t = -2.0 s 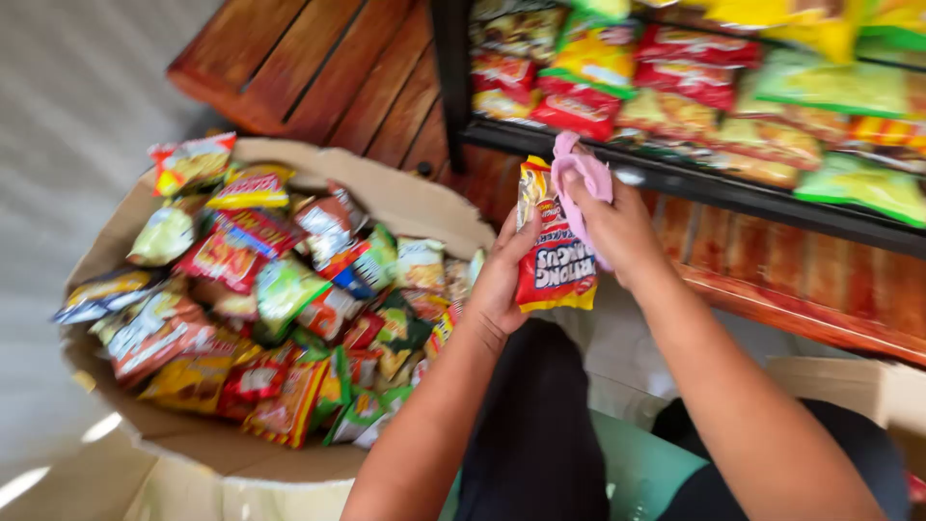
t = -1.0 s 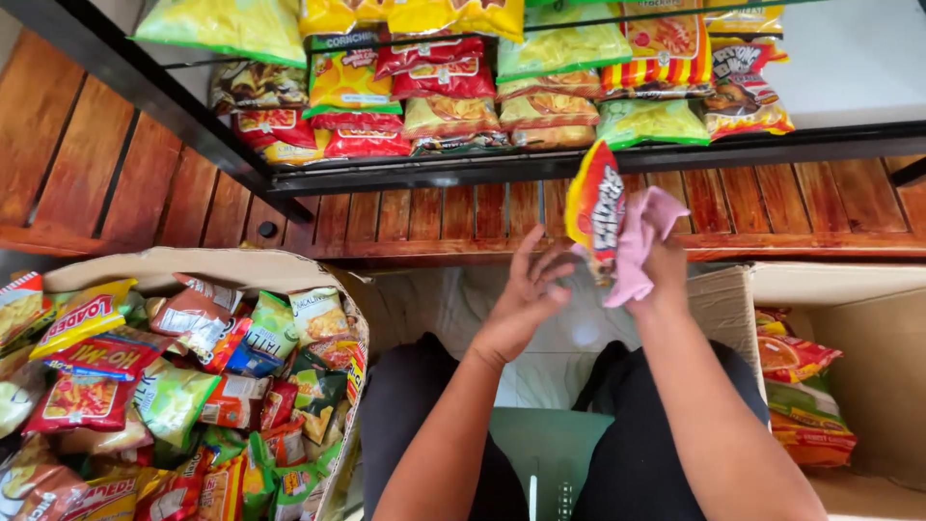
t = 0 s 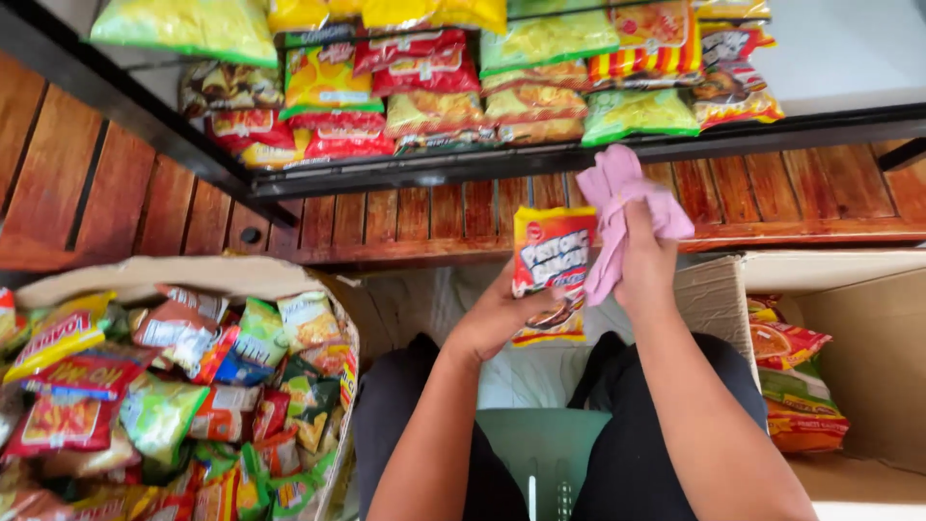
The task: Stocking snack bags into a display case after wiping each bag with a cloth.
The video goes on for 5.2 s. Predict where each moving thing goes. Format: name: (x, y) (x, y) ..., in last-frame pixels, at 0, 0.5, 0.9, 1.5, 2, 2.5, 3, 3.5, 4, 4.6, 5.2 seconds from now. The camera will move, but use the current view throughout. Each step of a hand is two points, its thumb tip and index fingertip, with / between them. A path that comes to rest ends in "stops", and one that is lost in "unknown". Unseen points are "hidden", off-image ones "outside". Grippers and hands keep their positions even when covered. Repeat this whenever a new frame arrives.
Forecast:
pink cloth: (625, 214) (589, 222) (624, 234) (583, 273) (641, 219) (627, 226) (559, 284) (664, 254) (847, 137) (796, 94) (809, 105)
red and yellow Pritong Bangus cracker bag: (553, 272) (563, 293) (523, 242) (529, 268) (544, 274) (556, 274) (483, 229) (545, 198) (719, 62) (681, 70) (687, 69)
left hand: (559, 295)/(552, 249) (576, 314)/(573, 268) (525, 246)/(519, 221) (560, 294)/(527, 236) (566, 305)/(553, 252) (572, 312)/(566, 264) (515, 248)/(496, 229) (618, 234)/(589, 195) (803, 120)/(755, 67) (771, 97)/(710, 45) (758, 104)/(734, 38)
right hand: (634, 202)/(631, 187) (572, 213)/(584, 204) (624, 226)/(621, 216) (572, 264)/(575, 205) (649, 198)/(647, 174) (619, 211)/(620, 194) (542, 280)/(547, 238) (666, 260)/(662, 217) (859, 116)/(887, 61) (795, 60)/(807, 37) (823, 80)/(820, 35)

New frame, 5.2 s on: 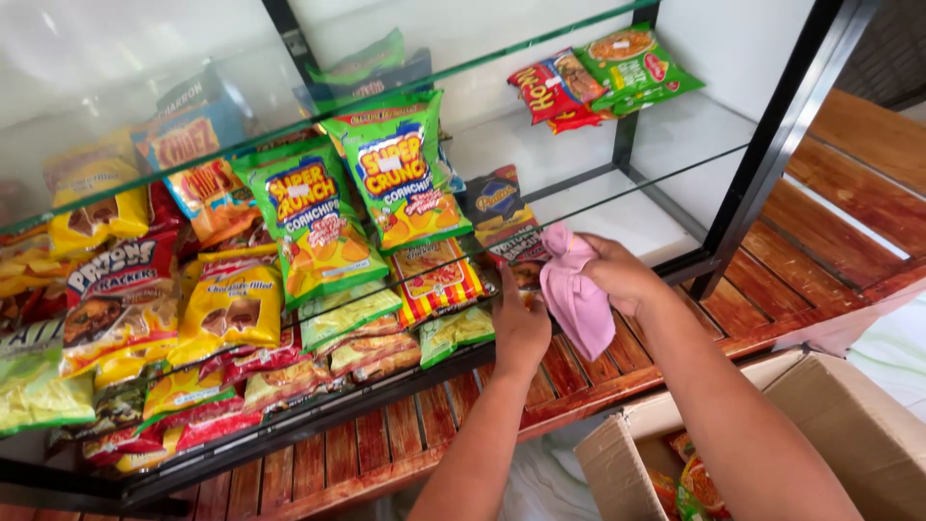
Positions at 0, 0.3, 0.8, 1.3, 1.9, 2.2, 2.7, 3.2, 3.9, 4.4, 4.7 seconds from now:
pink cloth: (574, 288) (572, 287) (574, 282) (578, 286) (557, 336) (379, 430) outside outside outside outside (329, 486)
red and yellow Pritong Bangus cracker bag: (518, 258) (519, 254) (520, 250) (515, 254) (498, 278) stops
left hand: (539, 298)/(500, 261) (541, 291)/(499, 260) (541, 292)/(494, 255) (533, 303)/(493, 257) (505, 343)/(495, 322) (343, 426)/(336, 410) outside outside outside outside outside/(241, 517)
right hand: (569, 273)/(556, 242) (555, 269)/(548, 245) (565, 270)/(549, 232) (573, 271)/(563, 238) (559, 311)/(549, 287) (360, 407)/(352, 390) outside outside outside outside (296, 470)/(298, 437)

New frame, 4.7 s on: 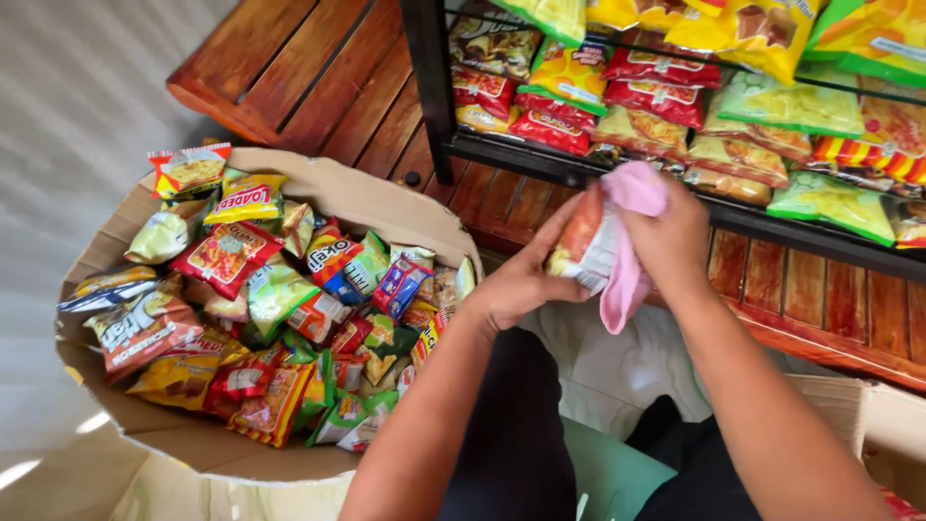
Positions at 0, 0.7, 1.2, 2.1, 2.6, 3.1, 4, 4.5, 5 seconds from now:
pink cloth: (631, 234) (677, 317) (664, 267) (689, 278) (676, 277) (759, 275) (731, 269) (735, 281) (651, 280)
brown Mang Juan chicharron bag: (586, 242) (633, 271) (617, 256) (647, 254) (638, 262) (703, 260) (667, 266) (677, 312) (633, 238)
left hand: (585, 295)/(581, 200) (633, 250)/(639, 246) (622, 242)/(644, 222) (600, 238)/(646, 234) (655, 269)/(638, 231) (621, 242)/(631, 220) (635, 253)/(630, 246) (685, 295)/(676, 273) (615, 261)/(631, 253)
right hand: (617, 200)/(635, 176) (674, 321)/(680, 288) (637, 290)/(678, 237) (705, 259)/(725, 241) (661, 299)/(714, 248) (767, 242)/(773, 232) (711, 296)/(726, 264) (733, 248)/(749, 233) (642, 297)/(689, 251)

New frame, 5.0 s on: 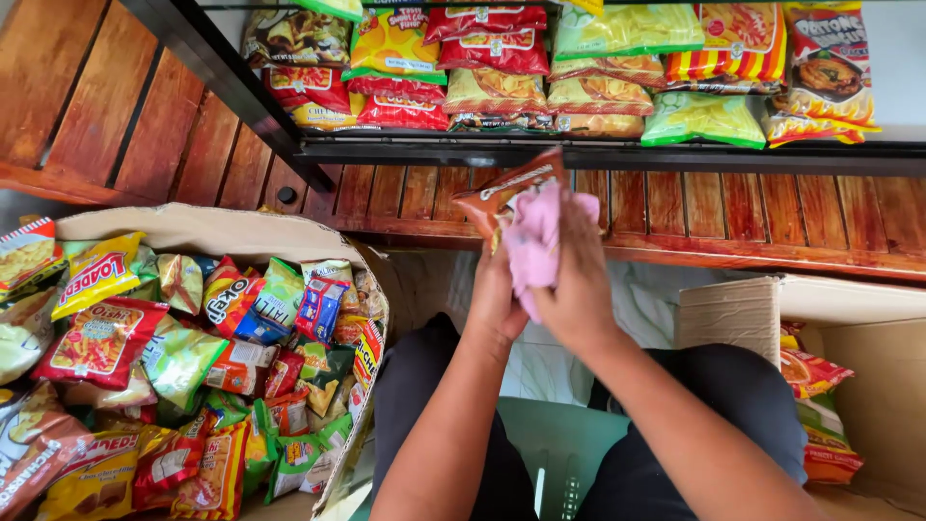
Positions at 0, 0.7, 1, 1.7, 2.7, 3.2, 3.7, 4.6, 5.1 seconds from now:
pink cloth: (538, 243) (542, 267) (521, 297) (592, 224) (613, 246) (612, 254) (567, 279) (616, 233) (673, 207)
brown Mang Juan chicharron bag: (514, 203) (491, 199) (500, 192) (538, 226) (549, 265) (535, 270) (548, 318) (554, 265) (543, 232)
left hand: (503, 230)/(520, 216) (467, 213)/(504, 201) (473, 215)/(509, 207) (547, 247)/(526, 198) (525, 223)/(525, 240) (504, 213)/(503, 242) (535, 229)/(533, 263) (554, 272)/(546, 226) (531, 248)/(525, 226)
right hand: (536, 262)/(566, 205) (542, 273)/(554, 226) (515, 308)/(514, 266) (580, 229)/(596, 178) (605, 214)/(613, 189) (598, 248)/(597, 213) (552, 263)/(549, 235) (602, 223)/(602, 207) (664, 179)/(672, 169)

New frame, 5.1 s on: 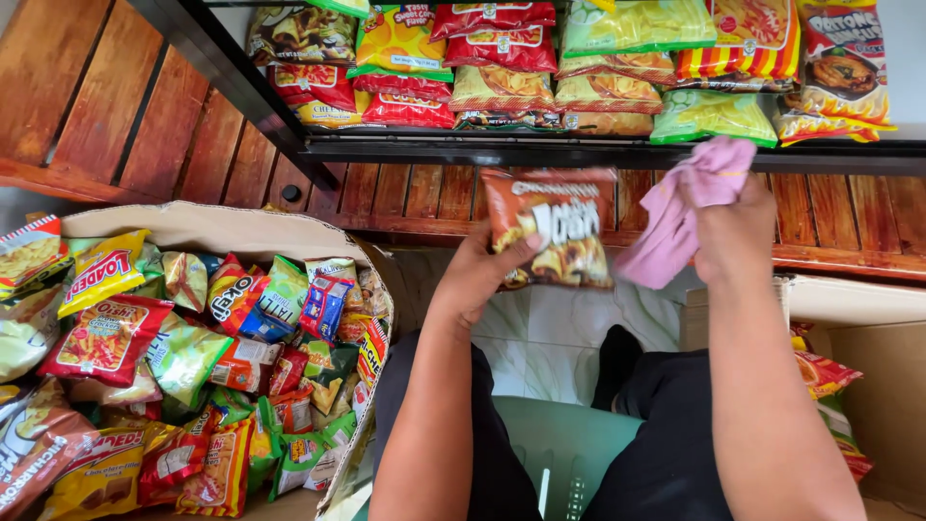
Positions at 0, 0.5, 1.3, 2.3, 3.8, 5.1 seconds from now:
pink cloth: (686, 203) (615, 238) (644, 234) (684, 229) outside outside
brown Mang Juan chicharron bag: (553, 227) (536, 199) (538, 196) (593, 205) outside outside
left hand: (540, 243)/(534, 221) (531, 220)/(519, 195) (510, 208)/(507, 198) (556, 237)/(544, 218) outside outside
right hand: (678, 173)/(686, 163) (601, 231)/(606, 212) (634, 218)/(628, 201) (670, 213)/(672, 193) outside outside

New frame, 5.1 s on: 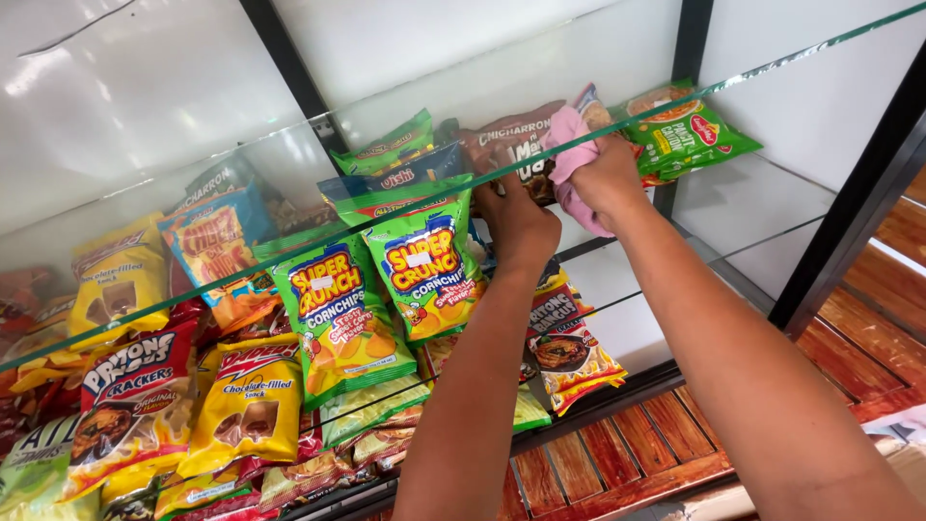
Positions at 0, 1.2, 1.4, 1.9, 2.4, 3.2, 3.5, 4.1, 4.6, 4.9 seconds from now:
pink cloth: (573, 162) (626, 291) (581, 367) outside outside outside outside outside outside outside
brown Mang Juan chicharron bag: (518, 152) (521, 198) (521, 198) hidden hidden hidden hidden hidden hidden hidden
red and blue Ho-Mi noodle packet: (596, 116) (580, 184) (580, 184) hidden hidden hidden hidden hidden hidden hidden
left hand: (540, 212)/(499, 152) (578, 317)/(536, 264) (538, 386)/(507, 345) outside outside outside outside outside outside outside
right hand: (566, 169)/(571, 148) (609, 268)/(602, 246) (561, 344)/(554, 314) outside outside outside outside outside outside outside

